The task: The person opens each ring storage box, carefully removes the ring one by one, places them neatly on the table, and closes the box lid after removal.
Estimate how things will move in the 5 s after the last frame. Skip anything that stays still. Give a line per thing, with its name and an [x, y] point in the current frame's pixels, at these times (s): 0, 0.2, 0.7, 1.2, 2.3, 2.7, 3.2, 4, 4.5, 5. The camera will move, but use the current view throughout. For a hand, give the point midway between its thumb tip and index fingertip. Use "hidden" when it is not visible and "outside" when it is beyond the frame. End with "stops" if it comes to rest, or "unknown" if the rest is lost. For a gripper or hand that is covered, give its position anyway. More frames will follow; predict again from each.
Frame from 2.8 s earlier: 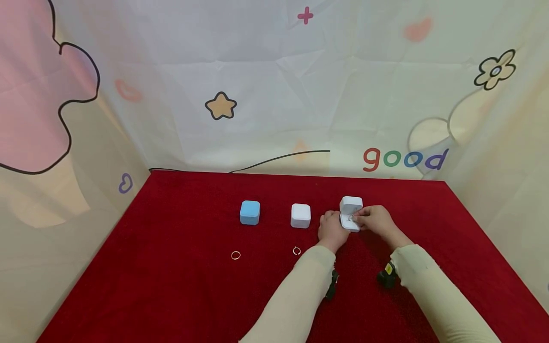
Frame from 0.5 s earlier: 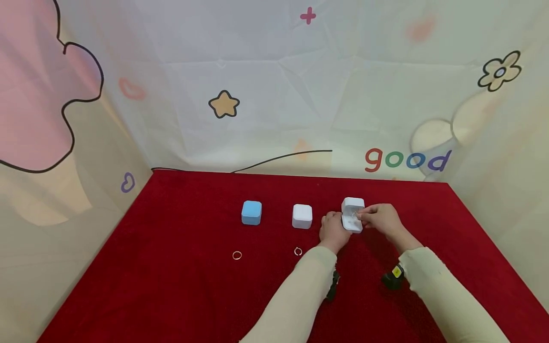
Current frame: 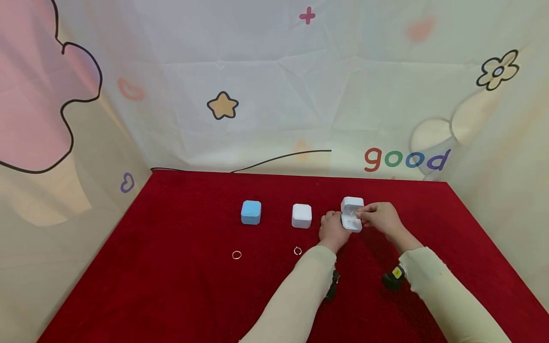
silver ring: [355, 212] [355, 213] [357, 217] [359, 223] [361, 233] [363, 238] [362, 244] [359, 252] stops
right hand: [354, 212] [355, 212] [356, 215] [358, 219] [360, 229] [361, 234] [361, 240] [358, 248] stops

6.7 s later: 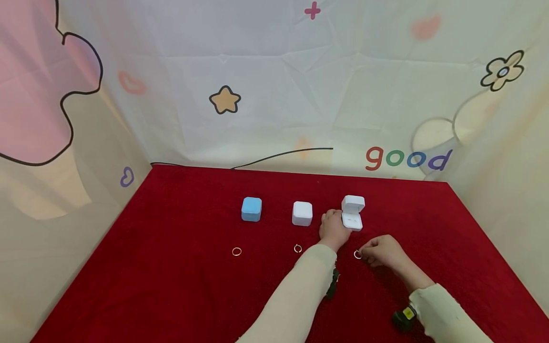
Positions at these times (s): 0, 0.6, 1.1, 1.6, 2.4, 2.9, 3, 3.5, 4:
right hand: [358, 249] [357, 249] [358, 250] [358, 248] [360, 238] [366, 223] [367, 221] [369, 208] [367, 202]

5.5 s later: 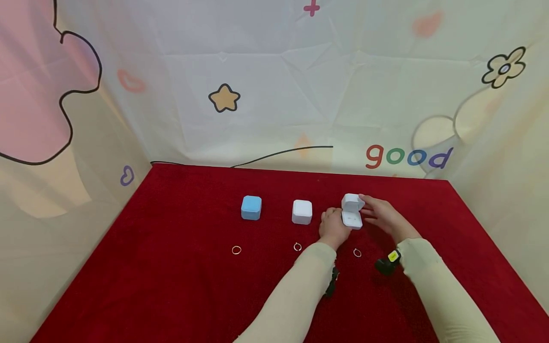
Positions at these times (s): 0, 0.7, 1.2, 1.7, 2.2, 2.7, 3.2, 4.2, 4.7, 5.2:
right hand: [357, 194] [354, 196] [354, 198] [354, 200] [354, 203] [354, 204] [353, 205] [352, 208] stops

